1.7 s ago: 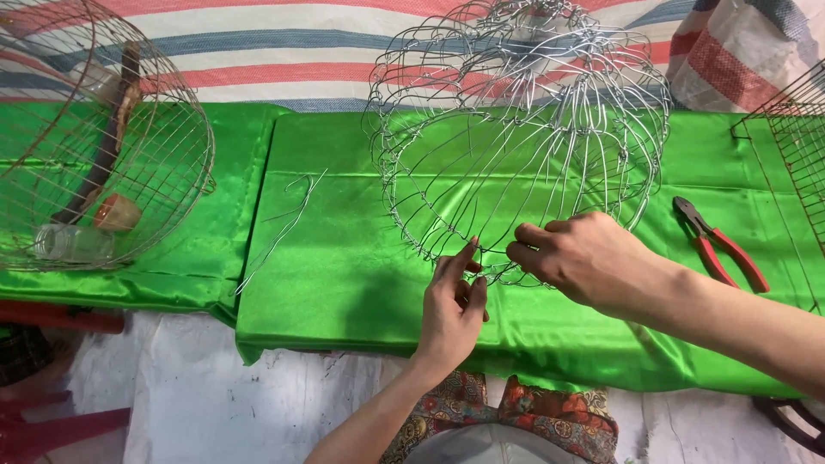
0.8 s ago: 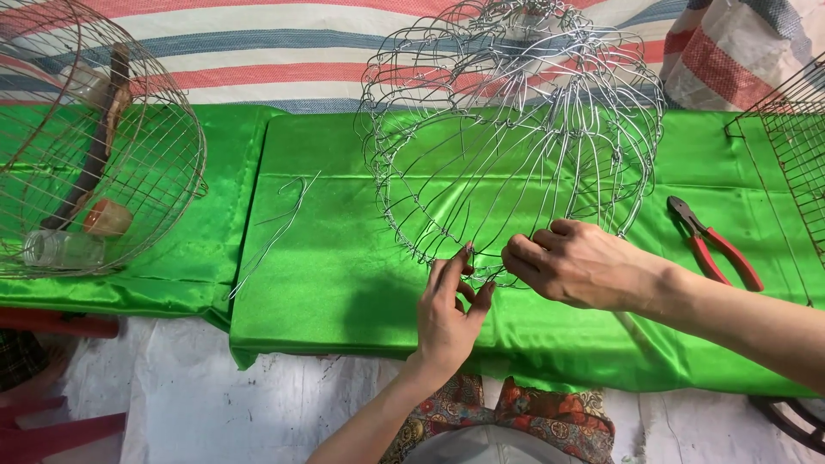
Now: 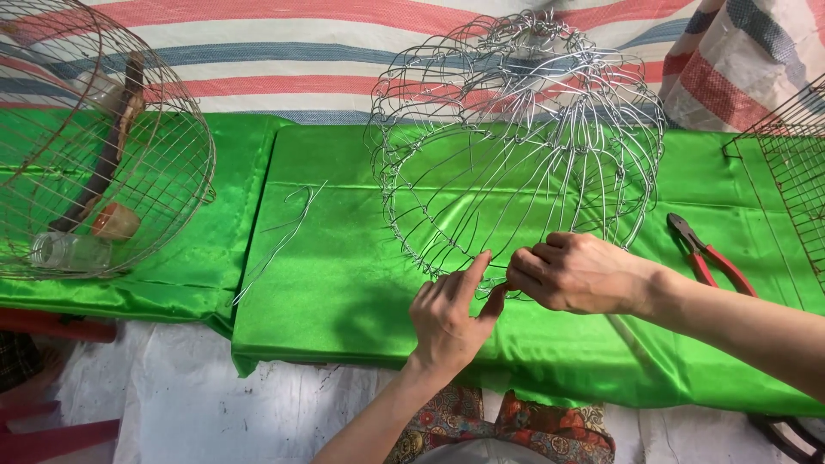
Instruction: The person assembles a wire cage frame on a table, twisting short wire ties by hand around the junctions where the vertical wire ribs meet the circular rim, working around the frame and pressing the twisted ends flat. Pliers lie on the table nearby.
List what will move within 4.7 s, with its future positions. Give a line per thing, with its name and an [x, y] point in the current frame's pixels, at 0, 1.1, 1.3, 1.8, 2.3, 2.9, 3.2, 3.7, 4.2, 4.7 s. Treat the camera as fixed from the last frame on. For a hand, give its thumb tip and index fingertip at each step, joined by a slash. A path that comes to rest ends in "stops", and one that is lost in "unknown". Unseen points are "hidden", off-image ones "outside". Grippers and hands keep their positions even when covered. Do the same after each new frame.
left hand: [507, 289]/[489, 251] [509, 283]/[487, 256] [509, 283]/[486, 257] [510, 281]/[487, 257] [504, 278]/[487, 250] [508, 280]/[480, 259] [507, 275]/[501, 259] [511, 275]/[491, 269] [500, 277]/[491, 257] [496, 275]/[497, 246]
right hand: [521, 274]/[540, 277] [563, 286]/[555, 240] [543, 265]/[530, 265] [534, 268]/[532, 277] stops

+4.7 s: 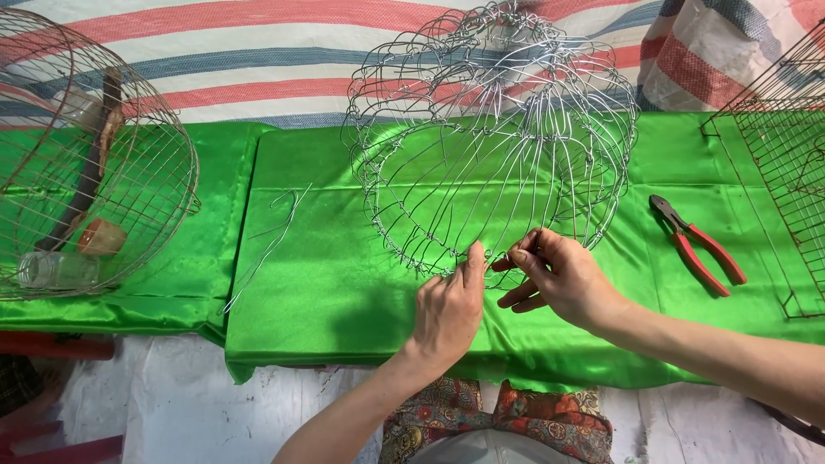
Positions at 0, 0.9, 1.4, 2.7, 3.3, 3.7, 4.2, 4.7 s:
left hand: [478, 265]/[478, 235] [492, 261]/[478, 244] [480, 262]/[482, 237] [443, 254]/[441, 235] [445, 254]/[452, 246] [451, 267]/[458, 243] [459, 263]/[463, 250] [462, 267]/[462, 255]
right hand: [516, 251]/[513, 261] [515, 252]/[514, 262] [519, 248]/[516, 255] [483, 254]/[501, 256] [487, 257]/[501, 257] [486, 261]/[501, 258] [492, 263]/[502, 260] [487, 272]/[504, 265]

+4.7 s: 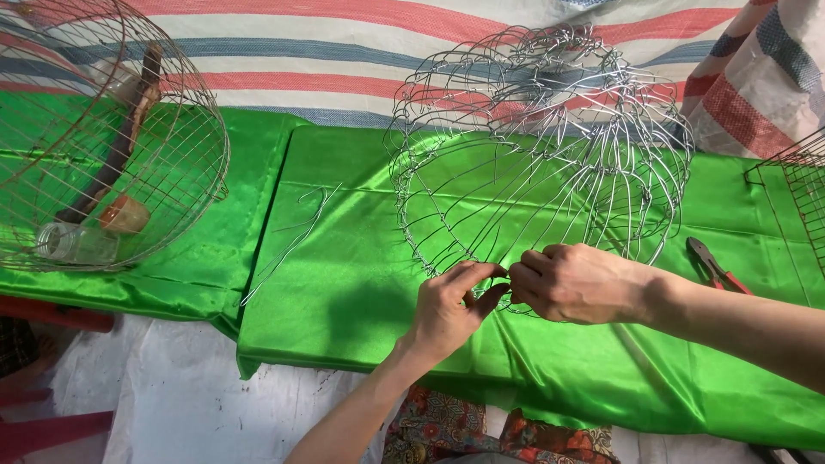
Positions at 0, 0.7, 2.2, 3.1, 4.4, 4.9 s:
left hand: [504, 284]/[507, 273] [500, 277]/[504, 268] [504, 281]/[505, 270] [465, 266]/[481, 245] [433, 273]/[441, 259] [437, 259]/[428, 257]
right hand: [526, 292]/[544, 287] [528, 286]/[543, 286] [539, 286]/[548, 288] [636, 222]/[626, 208] [628, 180]/[611, 165] [469, 245]/[463, 226]

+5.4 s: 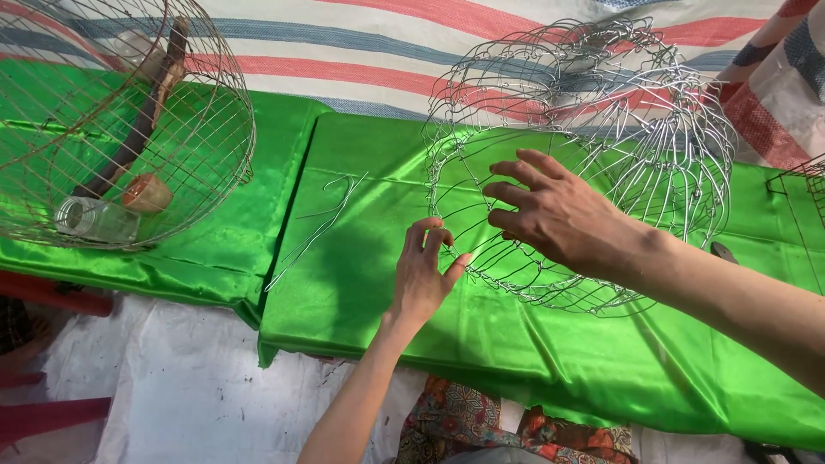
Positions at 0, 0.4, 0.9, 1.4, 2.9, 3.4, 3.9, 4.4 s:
left hand: [468, 258]/[449, 245] [467, 258]/[454, 243] [461, 260]/[455, 243] [450, 258]/[456, 245] [464, 255]/[457, 233] [462, 251]/[457, 236] [462, 265]/[459, 233] [462, 268]/[457, 240]
right hand: [504, 232]/[496, 222] [514, 227]/[496, 218] [517, 225]/[498, 218] [521, 217]/[497, 219] [523, 211]/[500, 217] [517, 220]/[503, 216] [513, 236]/[504, 221] [515, 226]/[502, 221]

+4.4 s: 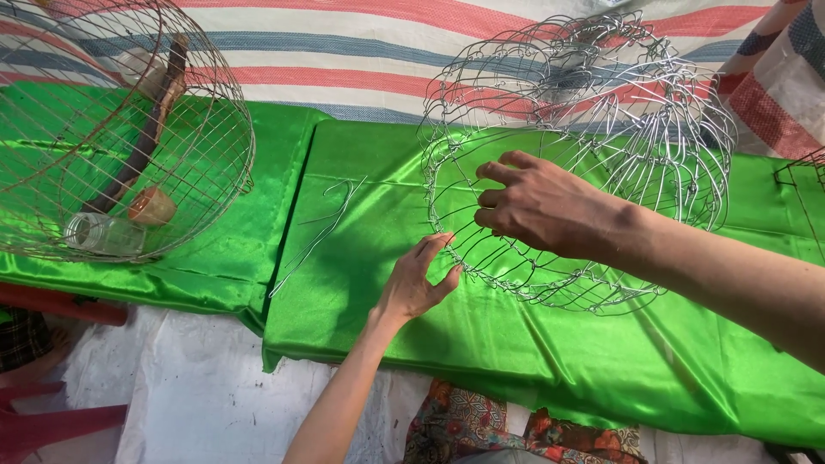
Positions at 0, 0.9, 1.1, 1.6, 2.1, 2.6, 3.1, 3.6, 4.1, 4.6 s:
left hand: [459, 268]/[453, 241] [451, 258]/[452, 237] [454, 262]/[446, 228] [458, 264]/[450, 251] [457, 264]/[449, 251] [447, 267]/[442, 251] [435, 222]/[417, 195] [475, 209]/[455, 175] [466, 205]/[455, 180] [449, 203]/[435, 177]
right hand: [508, 225]/[495, 220] [499, 231]/[493, 216] [496, 231]/[489, 215] [495, 233]/[484, 216] [560, 225]/[554, 201] [625, 203]/[617, 182] [508, 179]/[496, 155] [502, 196]/[483, 173] [489, 179]/[466, 172] [488, 188]/[467, 167]

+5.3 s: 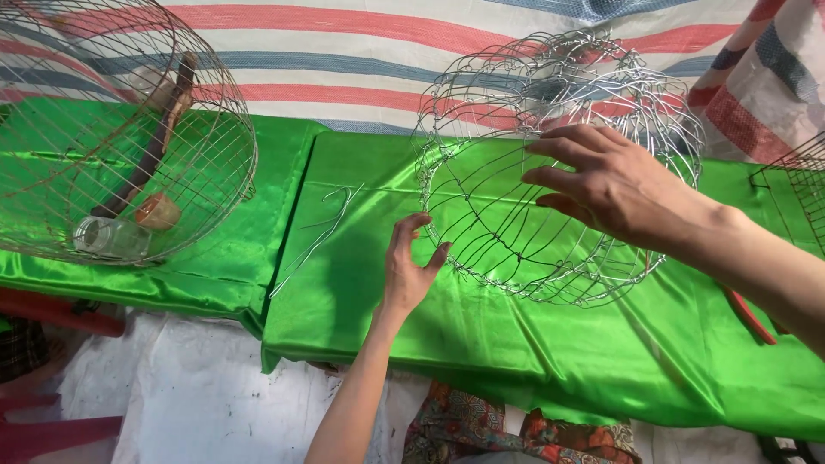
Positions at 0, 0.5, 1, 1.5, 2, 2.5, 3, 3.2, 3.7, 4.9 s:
left hand: [449, 247]/[427, 217] [450, 239]/[424, 210] [445, 236]/[422, 212] [445, 244]/[421, 218] [451, 247]/[425, 219] [455, 245]/[429, 220] [450, 245]/[428, 222] [457, 254]/[437, 232] [454, 259]/[450, 252] [434, 264]/[428, 251]
right hand: [540, 205]/[526, 175] [489, 207]/[463, 173] [481, 204]/[454, 169] [487, 206]/[462, 167] [565, 200]/[546, 164] [488, 208]/[447, 179] [489, 202]/[444, 176] [496, 217]/[452, 181] [499, 220]/[474, 195] [673, 141]/[672, 112]

